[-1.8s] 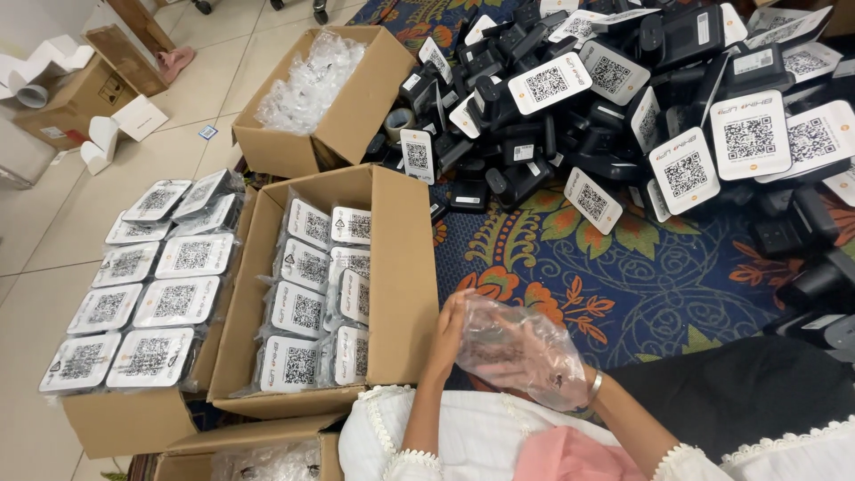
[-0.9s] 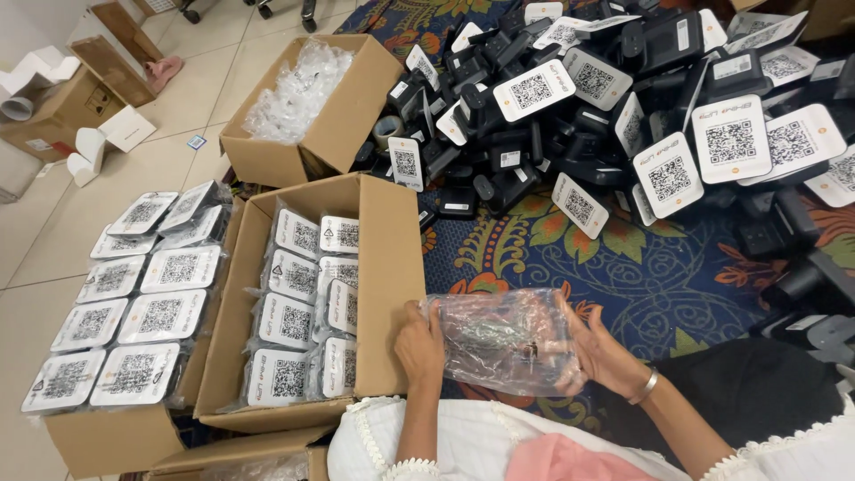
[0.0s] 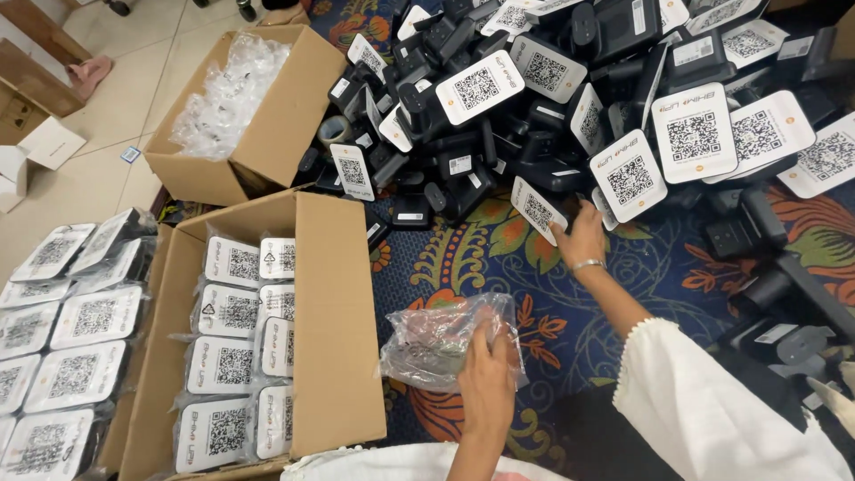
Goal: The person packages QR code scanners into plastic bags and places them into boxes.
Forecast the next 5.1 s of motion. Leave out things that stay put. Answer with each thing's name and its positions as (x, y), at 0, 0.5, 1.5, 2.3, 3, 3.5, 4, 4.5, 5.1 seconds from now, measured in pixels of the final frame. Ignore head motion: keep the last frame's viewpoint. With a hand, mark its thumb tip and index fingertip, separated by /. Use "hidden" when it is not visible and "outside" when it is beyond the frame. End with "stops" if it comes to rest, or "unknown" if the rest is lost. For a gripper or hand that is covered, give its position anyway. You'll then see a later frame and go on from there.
clear plastic bag: (448, 343) (456, 342) (460, 351) (492, 360) (507, 368) (533, 357) (524, 344) (523, 360) (507, 337)
black scanner with white QR plate: (542, 211) (544, 266) (544, 363) (526, 362) (504, 366) (508, 362) (524, 360) (525, 381) (517, 364)
left hand: (502, 355)/(500, 324) (477, 348)/(474, 312) (473, 367)/(489, 317) (530, 406)/(546, 333) (569, 390)/(595, 336) (449, 341)/(467, 339) (481, 365)/(500, 375) (464, 358)/(454, 317) (435, 300)/(436, 290)
right hand: (552, 222)/(584, 200) (572, 282)/(566, 279) (583, 357)/(563, 347) (567, 355)/(556, 351) (540, 340)/(532, 336) (547, 346)/(534, 334) (519, 350)/(517, 327) (533, 315)/(507, 319) (581, 265)/(576, 260)

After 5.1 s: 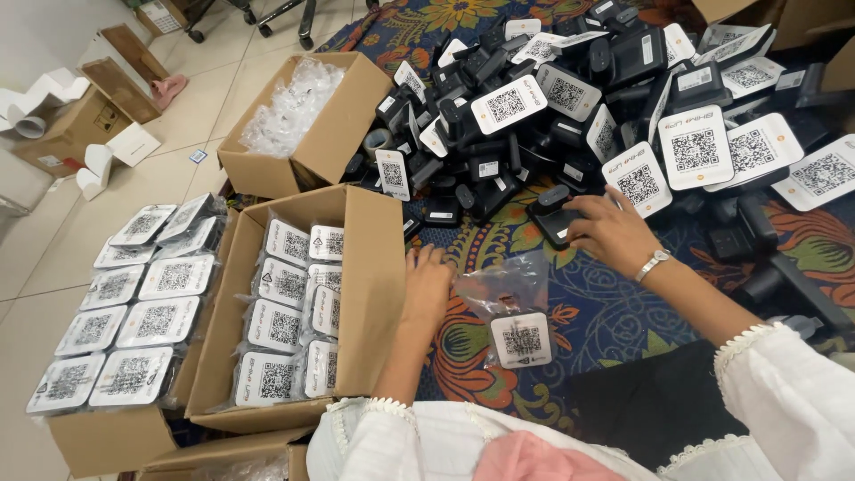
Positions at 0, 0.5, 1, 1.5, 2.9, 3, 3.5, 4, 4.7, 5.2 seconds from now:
clear plastic bag: (512, 314) (511, 309) (521, 318) (520, 321) (401, 273) (374, 269) (309, 247) (328, 270) (329, 251) (331, 258)
black scanner with white QR plate: (520, 338) (519, 335) (523, 339) (523, 338) (405, 276) (377, 270) (310, 247) (328, 270) (331, 251) (333, 258)
left hand: (449, 279)/(451, 270) (474, 297)/(464, 289) (498, 295)/(507, 295) (487, 274)/(477, 272) (390, 301)/(362, 276) (366, 289)/(335, 266) (324, 265)/(289, 253) (337, 271)/(320, 267) (343, 284)/(312, 260) outside
right hand: (578, 251)/(574, 246) (548, 293)/(547, 275) (534, 283)/(528, 277) (524, 291)/(522, 281) (422, 289)/(421, 251) (394, 274)/(385, 230) (317, 245)/(298, 218) (329, 254)/(337, 239) (344, 274)/(341, 243) (264, 416)/(253, 385)

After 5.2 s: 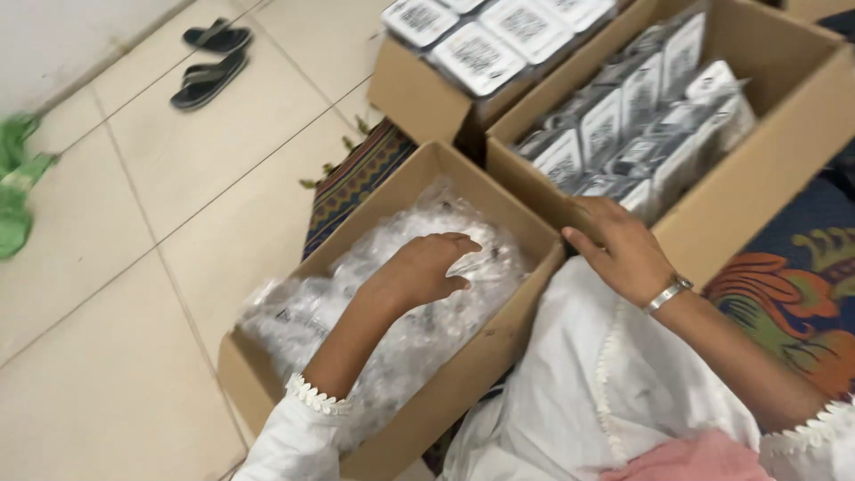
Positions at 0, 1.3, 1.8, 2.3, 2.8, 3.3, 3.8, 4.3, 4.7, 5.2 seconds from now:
clear plastic bag: hidden outside (831, 420) (847, 453) (831, 428) outside outside outside outside (847, 360)
left hand: (463, 289)/(478, 248) outside (816, 329)/(804, 328) (837, 346)/(836, 336) (808, 314)/(809, 304) outside outside outside outside (850, 378)/outside
right hand: (571, 231)/(582, 196) outside outside outside outside outside outside outside (850, 439)/outside outside

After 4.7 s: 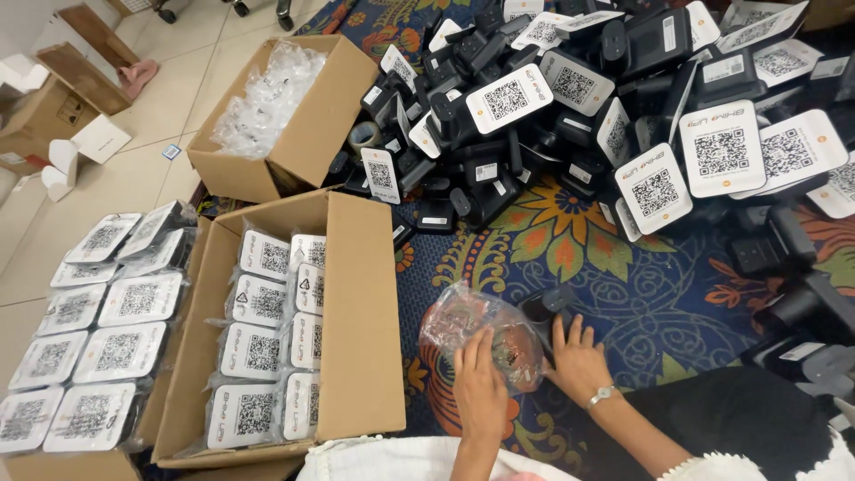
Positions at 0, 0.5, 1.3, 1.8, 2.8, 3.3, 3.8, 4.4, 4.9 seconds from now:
clear plastic bag: (481, 337) (480, 343) (480, 345) (534, 352) (527, 384) (522, 368) (522, 371) (525, 381) (525, 382)
black scanner with white QR plate: (554, 321) (578, 314) (544, 377) (515, 339) (527, 411) (526, 401) stops
left hand: (490, 367)/(489, 332) (479, 364)/(480, 316) (494, 374)/(522, 329) (576, 430)/(597, 373) (470, 359)/(494, 313) (425, 304)/(424, 298) (481, 344)/(470, 318) (506, 336)/(512, 332) (495, 334)/(487, 314)
right hand: (546, 360)/(561, 311) (594, 334)/(607, 317) (571, 375)/(561, 355) (559, 344)/(541, 338) (561, 338)/(521, 341) (587, 293)/(583, 286) (559, 344)/(559, 316) (522, 339)/(514, 324) (514, 331)/(510, 313)

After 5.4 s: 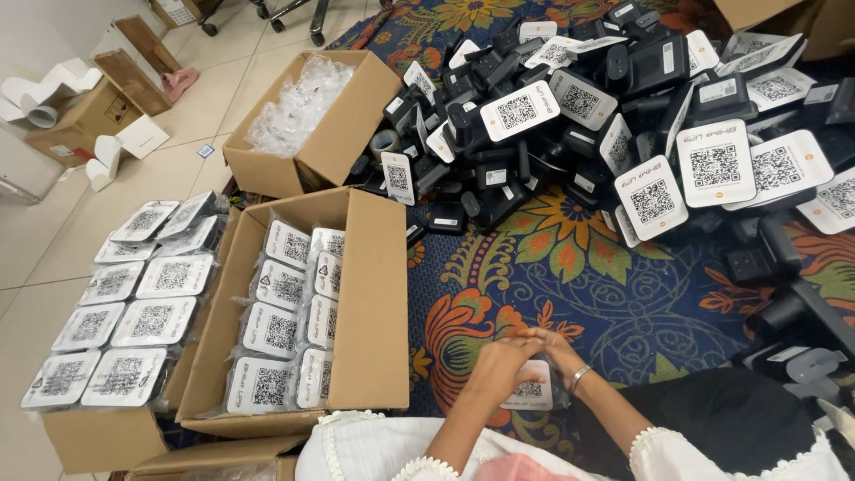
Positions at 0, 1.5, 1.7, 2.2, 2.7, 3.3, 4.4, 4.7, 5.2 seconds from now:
clear plastic bag: (532, 381) (310, 193) (329, 205) (331, 216) (330, 212) (336, 224) stops
black scanner with white QR plate: (529, 385) (312, 191) (330, 206) (331, 216) (332, 212) (338, 226) stops
clear plastic bag: hidden hidden hidden hidden hidden hidden outside outside (377, 319)
left hand: (542, 378)/(544, 343) (327, 212)/(300, 212) (344, 228)/(330, 231) (349, 245)/(330, 242) (352, 248)/(318, 234) (299, 395)/(266, 367) outside outside (394, 386)/(375, 352)
right hand: (529, 345)/(518, 335) (336, 212)/(313, 155) (346, 216)/(318, 172) (345, 228)/(332, 201) (351, 248)/(348, 215) (361, 333)/(354, 290) outside outside/(237, 448) (432, 351)/(427, 352)

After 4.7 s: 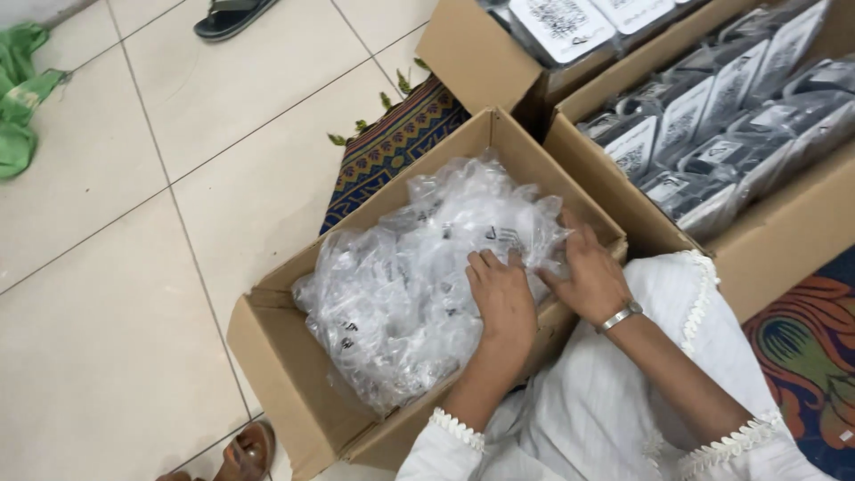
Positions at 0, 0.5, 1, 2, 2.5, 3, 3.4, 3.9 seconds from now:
clear plastic bag: (518, 238) outside (853, 415) (854, 444) (851, 452) (841, 462) outside outside
left hand: (517, 277)/(518, 250) (838, 359)/outside outside/(843, 321) (808, 334)/(799, 335) (778, 339)/(788, 337) (835, 374)/(815, 364) (834, 302)/(819, 292) (840, 404)/outside
right hand: (541, 270)/(564, 209) outside/(834, 348) outside/(845, 456) outside outside outside outside outside

